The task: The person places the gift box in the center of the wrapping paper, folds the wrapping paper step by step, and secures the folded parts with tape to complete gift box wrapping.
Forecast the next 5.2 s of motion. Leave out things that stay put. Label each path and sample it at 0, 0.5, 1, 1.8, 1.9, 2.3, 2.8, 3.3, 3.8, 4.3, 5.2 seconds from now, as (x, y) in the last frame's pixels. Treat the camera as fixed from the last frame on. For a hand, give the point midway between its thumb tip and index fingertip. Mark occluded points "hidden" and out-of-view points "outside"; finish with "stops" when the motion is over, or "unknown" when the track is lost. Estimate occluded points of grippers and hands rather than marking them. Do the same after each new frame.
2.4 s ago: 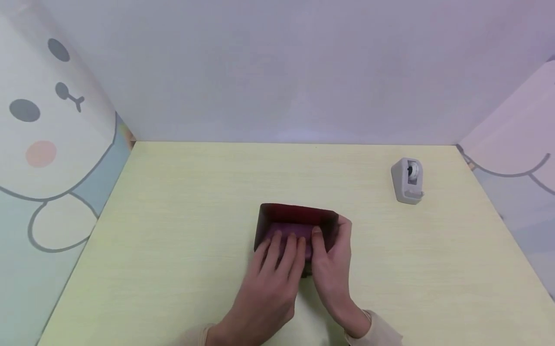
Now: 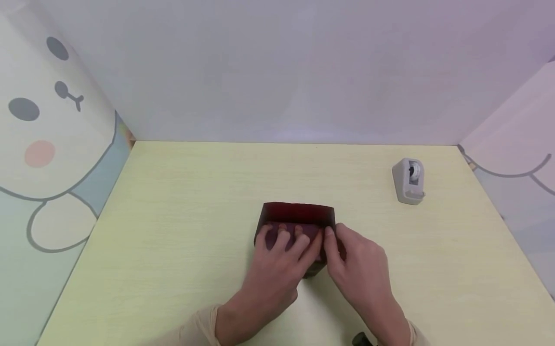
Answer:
left hand: (308, 253) (306, 256) (307, 253) (308, 252) (307, 253) (308, 251) (300, 255) (303, 263) (305, 266) (308, 264) (305, 261)
right hand: (334, 245) (337, 230) (354, 229) (340, 239) (340, 235) (340, 238) (341, 245) (331, 261) (332, 261) (332, 264) (338, 262)

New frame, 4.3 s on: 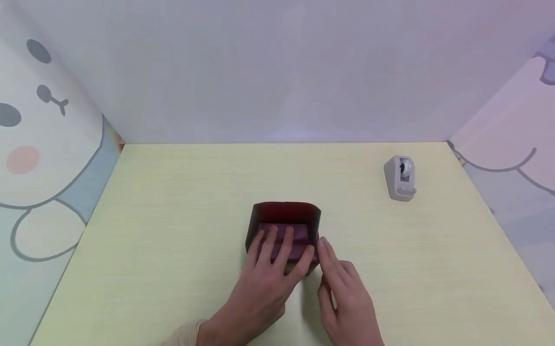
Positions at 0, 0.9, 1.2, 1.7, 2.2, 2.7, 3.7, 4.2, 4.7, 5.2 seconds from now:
left hand: (299, 265) (296, 261) (294, 261) (290, 257) stops
right hand: (323, 264) (329, 262) (327, 258) (325, 255) (316, 230) (314, 229) (306, 226) (299, 226) (292, 227) (289, 227)

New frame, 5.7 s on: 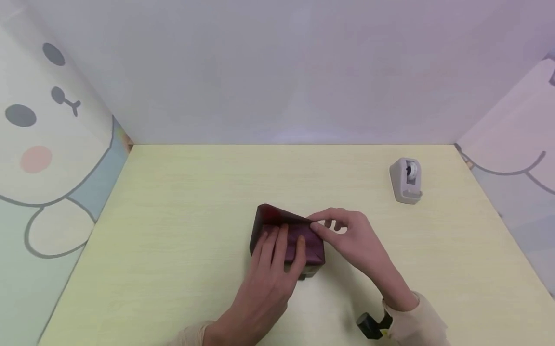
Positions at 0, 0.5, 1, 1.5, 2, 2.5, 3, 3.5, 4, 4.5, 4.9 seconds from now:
left hand: (292, 257) (293, 257) (294, 257) (293, 257) (293, 256) (291, 255) (261, 269) (249, 261) (252, 243) (254, 227) (256, 216)
right hand: (311, 228) (306, 224) (293, 214) (292, 199) (311, 225) (302, 228) stops

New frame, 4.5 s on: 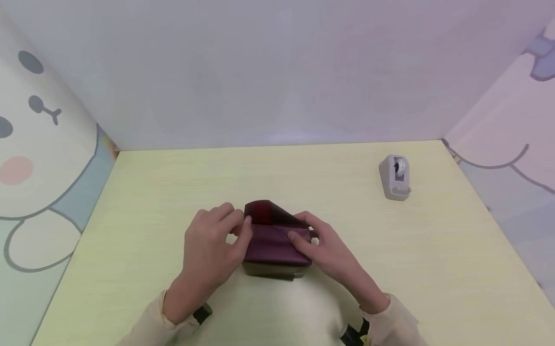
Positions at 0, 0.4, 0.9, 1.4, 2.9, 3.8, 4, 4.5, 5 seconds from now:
left hand: (240, 231) (242, 221) (236, 251) (238, 244) (245, 246) (246, 228) (247, 228) (249, 226) (255, 225)

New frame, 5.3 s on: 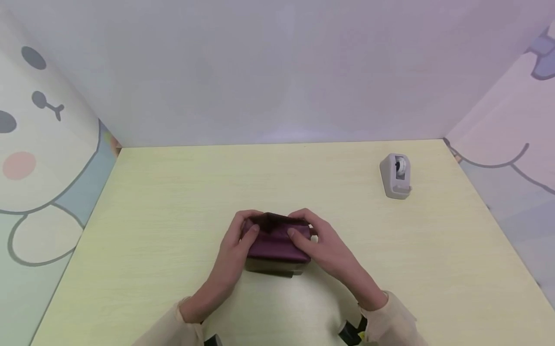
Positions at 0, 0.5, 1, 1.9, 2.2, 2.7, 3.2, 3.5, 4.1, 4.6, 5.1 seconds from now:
left hand: (260, 222) (263, 221) (265, 222) (276, 219) stops
right hand: (286, 229) (286, 229) (286, 229) (286, 229) (286, 229) (283, 221) (280, 209) (287, 198) (280, 206) (283, 204) (279, 209)

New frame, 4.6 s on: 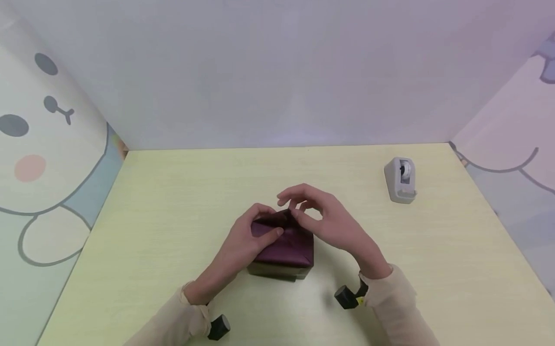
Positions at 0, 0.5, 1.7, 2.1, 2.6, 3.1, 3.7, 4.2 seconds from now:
left hand: (280, 224) (280, 224) (280, 223) (278, 223) (273, 229) (274, 230) (264, 227) (272, 231)
right hand: (286, 207) (282, 212) (283, 201) (277, 220) (278, 213) (275, 221) stops

